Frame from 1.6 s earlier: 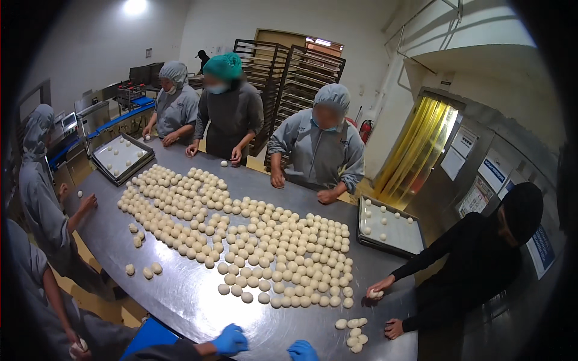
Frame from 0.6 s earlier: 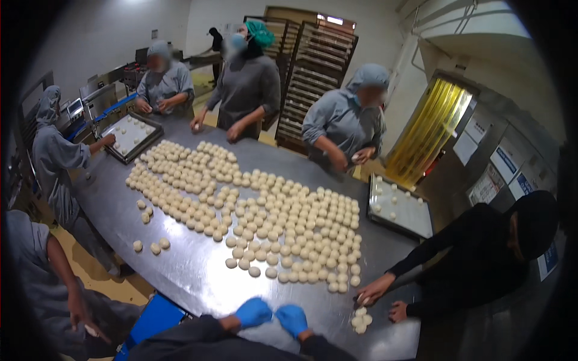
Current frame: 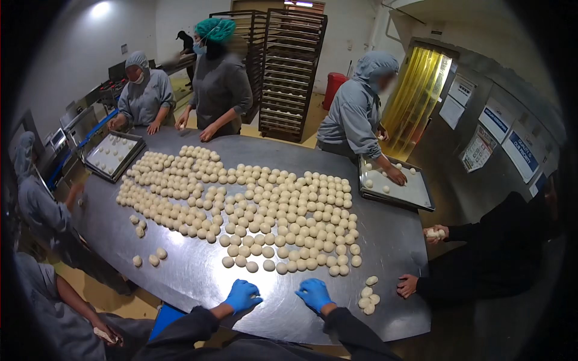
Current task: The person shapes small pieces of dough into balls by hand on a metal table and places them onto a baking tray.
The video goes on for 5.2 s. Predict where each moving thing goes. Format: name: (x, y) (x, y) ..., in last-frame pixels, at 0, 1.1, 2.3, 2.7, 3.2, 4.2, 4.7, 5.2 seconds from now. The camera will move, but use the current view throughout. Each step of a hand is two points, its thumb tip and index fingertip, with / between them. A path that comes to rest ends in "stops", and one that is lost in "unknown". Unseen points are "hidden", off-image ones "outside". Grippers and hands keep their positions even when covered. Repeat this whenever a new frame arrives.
smooth dough ball: hidden hidden hidden hidden hidden (247, 296) (256, 295) (230, 259)
smooth dough ball: hidden hidden hidden hidden hidden (298, 301) (261, 293) (227, 249)
left hand: (261, 304)/(256, 301) (273, 307)/(274, 307) (264, 309)/(262, 308) (269, 307)/(265, 306) (272, 299)/(269, 296) (250, 308)/(248, 286) (262, 305)/(260, 287) (232, 249)/(223, 242)
right hand: (295, 294)/(301, 294) (288, 302)/(290, 302) (287, 302)/(292, 303) (283, 300)/(285, 300) (280, 291)/(283, 292) (294, 306)/(296, 297) (263, 298)/(268, 284) (301, 297)/(303, 293)

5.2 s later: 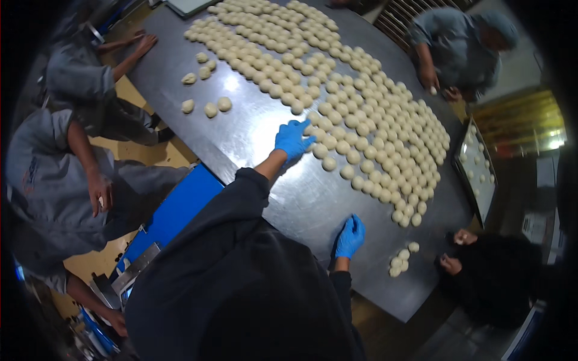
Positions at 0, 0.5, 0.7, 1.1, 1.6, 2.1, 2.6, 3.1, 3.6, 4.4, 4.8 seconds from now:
smooth dough ball: (308, 144) (297, 135) stops
round dough piece: (224, 104) (219, 104) (290, 153) (322, 218) hidden hidden hidden hidden hidden (327, 197) (324, 194)
round dough piece: (210, 109) (210, 107) (257, 149) (357, 242) hidden hidden hidden hidden hidden hidden (373, 231)
left hand: (315, 134)/(306, 121) (235, 105)/(226, 101) (298, 162)/(292, 160) (315, 227)/(320, 213) (314, 213)/(311, 215) (309, 224)/(306, 225) (316, 225)/(312, 224) (336, 221)/(334, 219) (333, 209)/(332, 203) (327, 206)/(325, 202) (325, 204)/(320, 199)
right hand: (350, 221)/(353, 217) (347, 216)/(350, 212) (338, 206)/(337, 201) (346, 236)/(350, 231) (341, 244)/(343, 243) (341, 242)/(343, 241) (338, 232)/(340, 235) (346, 222)/(348, 222) (361, 220)/(363, 223) (359, 222)/(361, 225) (361, 225)/(364, 227)

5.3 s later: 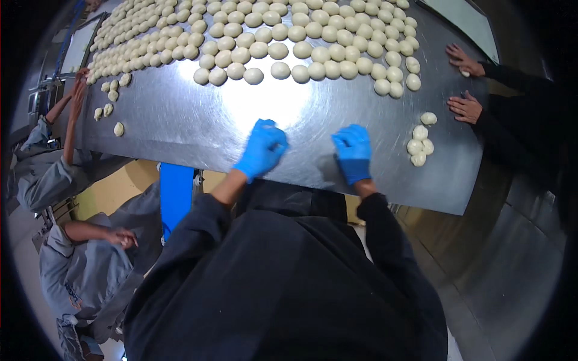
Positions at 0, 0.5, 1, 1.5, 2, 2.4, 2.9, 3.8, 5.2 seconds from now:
round dough piece: hidden hidden hidden hidden hidden hidden hidden (248, 130) (186, 79)
round dough piece: hidden hidden hidden hidden hidden hidden hidden (311, 117) (191, 64)
left hand: (291, 136)/(285, 136) (310, 124)/(301, 123) (290, 111)/(284, 111) (280, 122)/(276, 123) (276, 128)/(272, 128) (276, 126)/(273, 127) (284, 113)/(280, 115) (262, 144)/(233, 112) (160, 92)/(155, 91)
right hand: (331, 127)/(338, 130) (319, 113)/(326, 114) (335, 107)/(342, 106) (348, 116)/(352, 117) (347, 118)/(349, 119) (339, 113)/(343, 113) (315, 108)/(323, 106) (298, 127)/(306, 105) (311, 117)/(315, 109)

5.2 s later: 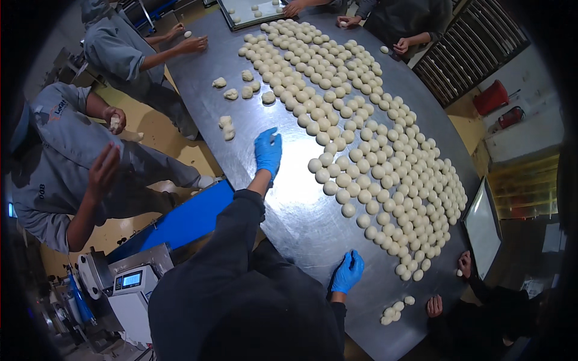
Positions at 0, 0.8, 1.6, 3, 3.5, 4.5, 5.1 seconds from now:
rough dough piece: (225, 122) (301, 170) (364, 272) (364, 272) (364, 272) hidden (332, 222)
rough dough piece: (228, 133) (297, 173) (373, 273) stops
small dough lump: (255, 86) (255, 86) (260, 83) (399, 320) stops
small dough lump: (247, 92) (247, 92) (254, 92) (352, 252) hidden hidden (374, 257)
small dough lump: (268, 97) (268, 97) (273, 98) (351, 303) (376, 290) (376, 268) (355, 286)
left hand: (283, 139)/(279, 132) (303, 180)/(310, 173) (276, 109)/(266, 89) (336, 265)/(349, 242) (354, 265)/(357, 256) (352, 241)/(350, 229) (338, 228)/(331, 223)
right hand: (347, 255)/(353, 252) (360, 254)/(356, 246) (339, 296)/(360, 290) (347, 291)/(354, 291) (373, 285)/(379, 283) (367, 264)/(381, 259) (349, 278)/(366, 274)

